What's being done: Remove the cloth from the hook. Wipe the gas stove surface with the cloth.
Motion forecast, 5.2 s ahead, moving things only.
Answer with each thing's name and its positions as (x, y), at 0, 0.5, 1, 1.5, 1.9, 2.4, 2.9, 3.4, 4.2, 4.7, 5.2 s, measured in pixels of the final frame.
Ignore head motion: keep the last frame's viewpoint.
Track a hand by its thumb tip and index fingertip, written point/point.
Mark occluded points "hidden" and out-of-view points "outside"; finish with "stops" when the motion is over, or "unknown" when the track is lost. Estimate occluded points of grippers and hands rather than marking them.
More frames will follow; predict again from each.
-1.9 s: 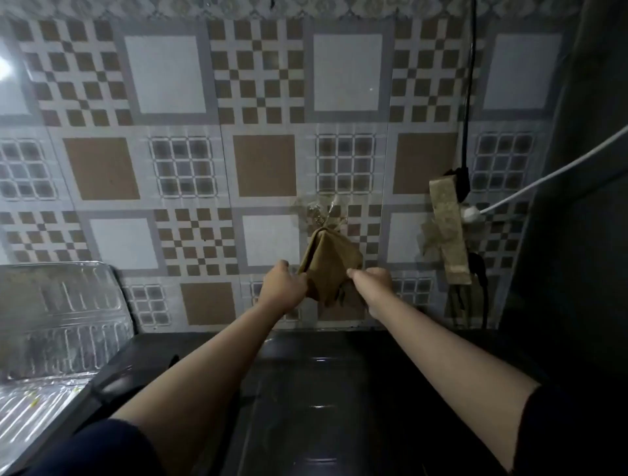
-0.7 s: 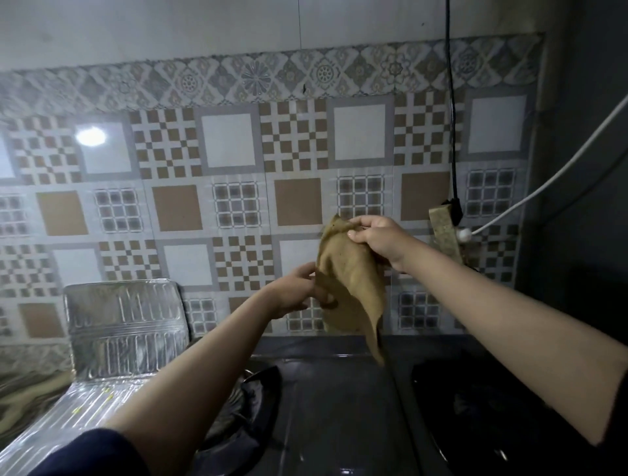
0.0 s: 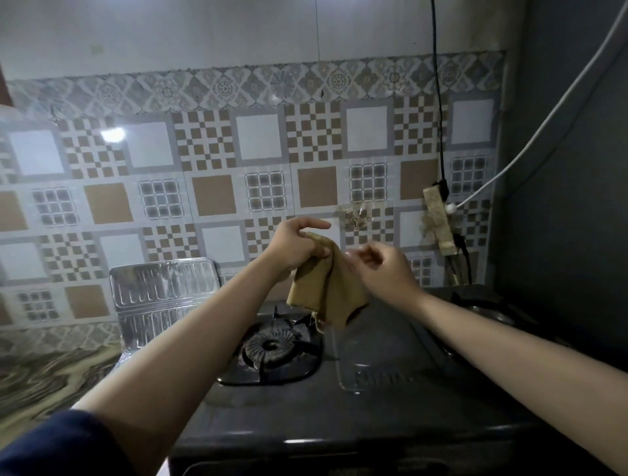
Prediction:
tan cloth: (326, 285) (286, 312) (272, 343) (269, 341) (262, 329) (184, 394) (203, 416) (239, 424) (241, 400) (214, 444) (303, 436)
left hand: (324, 253)/(329, 229) (263, 280)/(243, 280) (250, 302)/(241, 309) (252, 296)/(265, 310) (223, 378)/(187, 348) (201, 447)/(161, 408) (187, 447)/(165, 404) (185, 448)/(167, 405) (187, 449)/(164, 407) (191, 453)/(162, 408) (207, 460)/(170, 403)
right hand: (344, 252)/(350, 259) (301, 278)/(309, 274) (291, 308)/(281, 321) (277, 315)/(263, 317) (256, 316)/(257, 315) (207, 380)/(170, 383) (236, 407)/(187, 404) (274, 405)/(221, 412) (268, 384)/(232, 401) (230, 450)/(202, 468) (332, 442)/(292, 466)

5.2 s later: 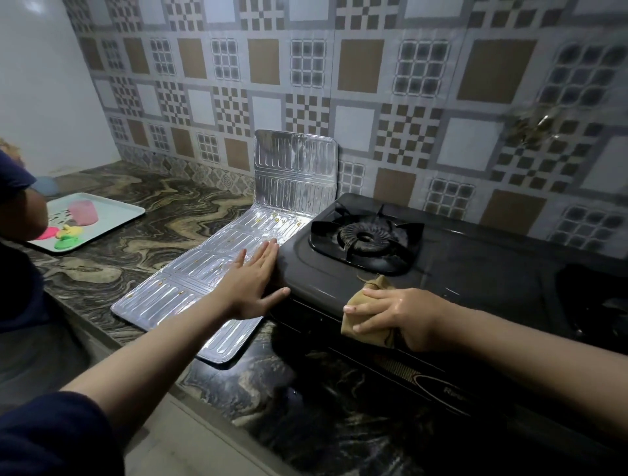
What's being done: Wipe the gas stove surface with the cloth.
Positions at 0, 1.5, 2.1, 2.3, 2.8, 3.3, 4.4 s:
tan cloth: (368, 314) (481, 338) (554, 334) (508, 248) (436, 232) (431, 260) (549, 263)
left hand: (289, 291)/(274, 242) (349, 282)/(312, 255) (396, 307)/(381, 275) (423, 325)/(413, 277) (423, 321)/(415, 274) (421, 324)/(414, 275) (476, 315)/(454, 279)
right hand: (392, 332)/(350, 329) (538, 365)/(459, 321) (575, 323)/(553, 332) (525, 252)/(514, 253) (448, 242)/(430, 226) (438, 269)/(424, 247) (563, 266)/(539, 267)

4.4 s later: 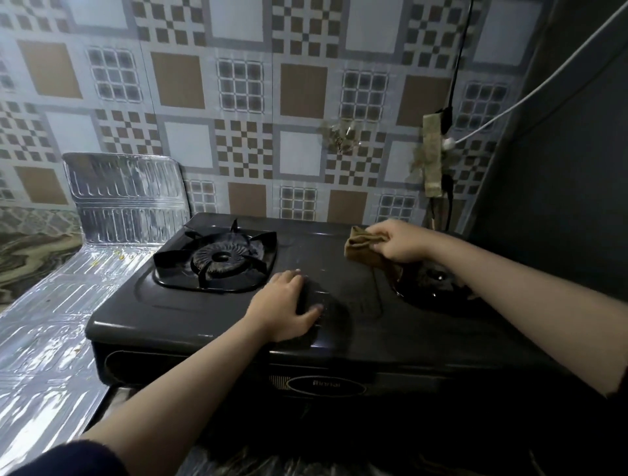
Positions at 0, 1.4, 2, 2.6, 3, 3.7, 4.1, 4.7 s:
tan cloth: (364, 246) (347, 264) (360, 320) (334, 337) (428, 336) (497, 326) (493, 324) (505, 271)
left hand: (323, 305)/(305, 277) (336, 291)/(309, 258) (336, 291)/(308, 260) (330, 284)/(308, 260) (332, 286)/(309, 260) (332, 286)/(309, 260) (332, 287)/(309, 260) (356, 276)/(332, 256)
right hand: (373, 247)/(359, 251) (361, 276)/(353, 261) (394, 341)/(358, 299) (370, 345)/(323, 313) (471, 366)/(418, 312) (535, 349)/(494, 304) (526, 355)/(495, 312) (523, 264)/(509, 270)

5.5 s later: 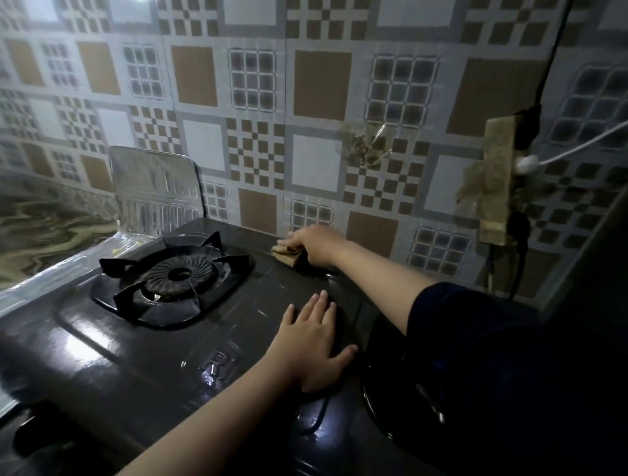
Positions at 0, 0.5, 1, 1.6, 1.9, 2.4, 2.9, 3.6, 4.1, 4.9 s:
tan cloth: (289, 255) (330, 272) (394, 288) (433, 295) (440, 294) (467, 303) (509, 330) (553, 361) (560, 376) (588, 434)
right hand: (314, 250)/(279, 240) (363, 271)/(322, 262) (429, 282)/(387, 290) (472, 283)/(427, 294) (486, 294)/(464, 297) (502, 314)/(501, 319) (544, 338)/(544, 339) (574, 375)/(556, 377) (598, 418)/(583, 417) outside/(588, 423)

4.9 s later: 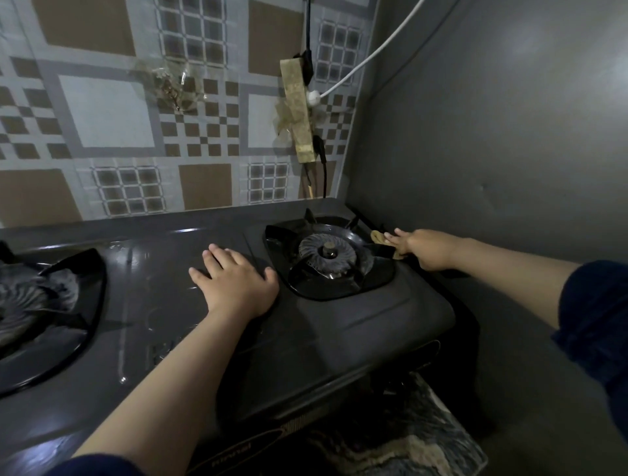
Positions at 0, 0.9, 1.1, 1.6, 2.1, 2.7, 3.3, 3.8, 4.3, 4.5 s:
tan cloth: (388, 243) (400, 256) (402, 278) (356, 309) (303, 221) (74, 207) (143, 235) (212, 225) (220, 246) (230, 257)
left hand: (268, 266)/(225, 247) (270, 267)/(228, 249) (270, 268)/(227, 249) (270, 268)/(228, 249) (270, 268)/(227, 246) (209, 267)/(132, 256) (206, 270)/(131, 258) (204, 269)/(132, 258) (199, 270)/(129, 258) (196, 270)/(131, 258)
right hand: (424, 255)/(385, 239) (422, 265)/(413, 263) (423, 290)/(407, 281) (392, 323)/(386, 328) (310, 204)/(308, 216) (109, 204)/(73, 201) (185, 221)/(128, 228) (241, 224)/(213, 224) (249, 250)/(250, 248) (261, 256)/(241, 262)

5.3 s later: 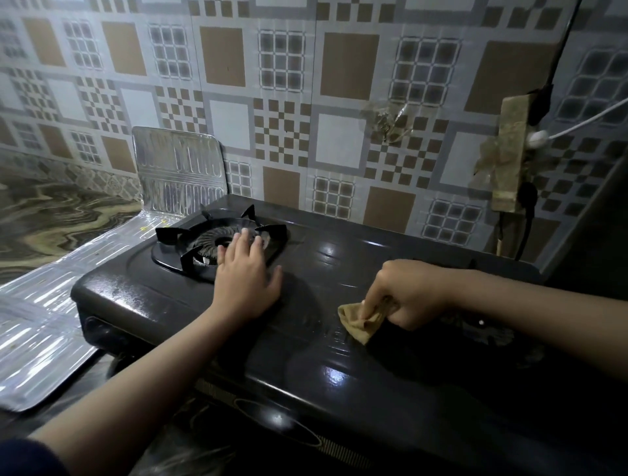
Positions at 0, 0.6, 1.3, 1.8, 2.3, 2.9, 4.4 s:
tan cloth: (361, 320) (264, 191) (150, 233) (139, 234) (138, 246) (149, 238) (220, 202)
left hand: (278, 267)/(255, 236) (199, 264)/(130, 255) (196, 266)/(128, 250) (202, 266)/(120, 248) (197, 269)/(116, 251) stops
right hand: (392, 311)/(362, 322) (278, 187)/(265, 194) (174, 216)/(152, 230) (157, 217)/(134, 233) (143, 250)/(135, 253) (154, 230)/(143, 239) (241, 194)/(222, 203)

